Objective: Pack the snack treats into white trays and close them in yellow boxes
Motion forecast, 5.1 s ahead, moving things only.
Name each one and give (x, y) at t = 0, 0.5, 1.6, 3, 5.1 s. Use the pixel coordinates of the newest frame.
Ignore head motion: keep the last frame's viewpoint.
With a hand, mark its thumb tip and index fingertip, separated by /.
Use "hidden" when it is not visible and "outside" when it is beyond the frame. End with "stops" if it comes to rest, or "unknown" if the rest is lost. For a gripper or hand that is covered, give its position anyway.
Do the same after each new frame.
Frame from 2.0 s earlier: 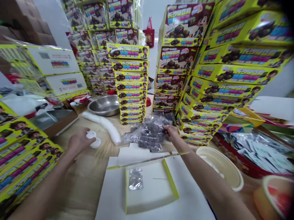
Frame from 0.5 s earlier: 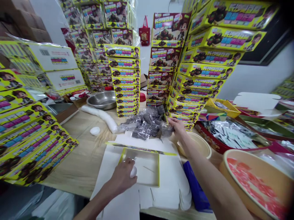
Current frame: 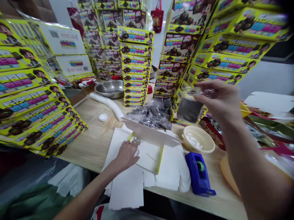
yellow snack box: (147, 150) (145, 146) (147, 141) (142, 142) (148, 138)
dark snack packet in clear wrap: (190, 107) (170, 168) (150, 142) stops
small white packet: hidden hidden (195, 137) (159, 157) hidden
left hand: (139, 156)/(138, 149) (130, 149)/(130, 138) (144, 165)/(143, 165) (182, 165)/(182, 159) (210, 137)/(208, 143)
right hand: (194, 95)/(197, 84) (178, 158)/(176, 155) (194, 138)/(193, 139) (247, 171)/(249, 174) (223, 123)/(222, 125)

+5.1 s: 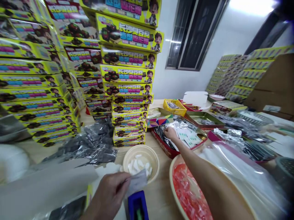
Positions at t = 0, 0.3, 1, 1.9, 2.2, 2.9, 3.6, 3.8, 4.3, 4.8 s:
yellow snack box: (57, 199) (57, 199) (57, 199) outside outside outside outside outside outside outside
white sachet with green print: (137, 182) outside outside hidden hidden hidden hidden hidden hidden hidden
silver foil sachet: (162, 130) (148, 145) outside hidden hidden hidden hidden hidden hidden hidden
left hand: (130, 180)/(131, 188) outside outside outside outside outside outside outside outside outside

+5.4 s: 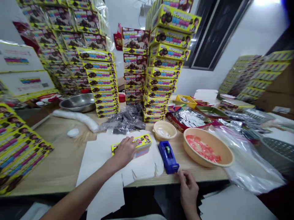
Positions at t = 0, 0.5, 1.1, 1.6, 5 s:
yellow snack box: (134, 147) (135, 148) (132, 146) (132, 148) (52, 127)
left hand: (135, 148)/(139, 141) (139, 150)/(141, 142) (141, 144)/(138, 135) (121, 146)/(122, 140) outside/(3, 180)
right hand: (178, 170)/(177, 172) (143, 147)/(142, 152) (173, 157)/(173, 158) (177, 167)/(176, 168) (62, 210)/(71, 176)

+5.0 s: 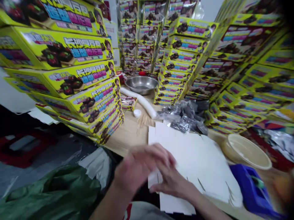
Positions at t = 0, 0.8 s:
left hand: (130, 152)/(169, 167) (149, 137)/(148, 140)
right hand: (153, 189)/(152, 158) (157, 206)/(156, 182)

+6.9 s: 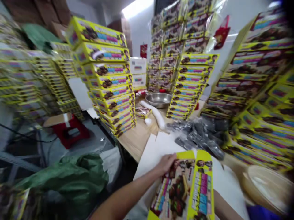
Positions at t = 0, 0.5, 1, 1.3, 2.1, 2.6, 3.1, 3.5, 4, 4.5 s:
yellow snack box: (186, 186) (180, 171) (178, 160) (178, 156) (179, 152) (179, 152) (179, 152) (179, 152) (178, 154) (189, 158)
small white plastic cup: (148, 121) (148, 121) (148, 121) (148, 121) (150, 120) (149, 118) (146, 123) (163, 154) (165, 159) (173, 162)
dark snack packet in clear wrap: hidden hidden hidden hidden hidden (203, 145) (190, 151) (176, 158) (187, 162) (187, 162)
wooden toothpick: hidden hidden hidden (157, 153) (175, 155) (175, 155) (175, 155) hidden hidden hidden
left hand: (175, 152)/(177, 163) (145, 133)/(144, 133) unknown

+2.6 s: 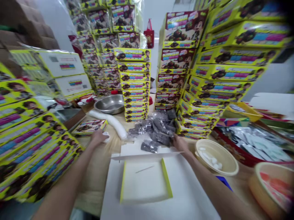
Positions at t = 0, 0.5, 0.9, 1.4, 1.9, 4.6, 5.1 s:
yellow snack box: (145, 177) (145, 177) (145, 177) (146, 173) (157, 172) (159, 176) hidden
small white plastic cup: (105, 135) (96, 152) (129, 189) (136, 187) (144, 185) (144, 189) (144, 189)
dark snack packet in clear wrap: (165, 140) (157, 154) (147, 173) (158, 174) stops
red sauce sachet: hidden hidden hidden hidden hidden (203, 185) (168, 179)
left hand: (109, 136)/(105, 135) (102, 150)/(95, 144) (136, 192)/(132, 179) (144, 191)/(138, 183) (150, 190)/(144, 175) (142, 183)/(139, 185) unknown

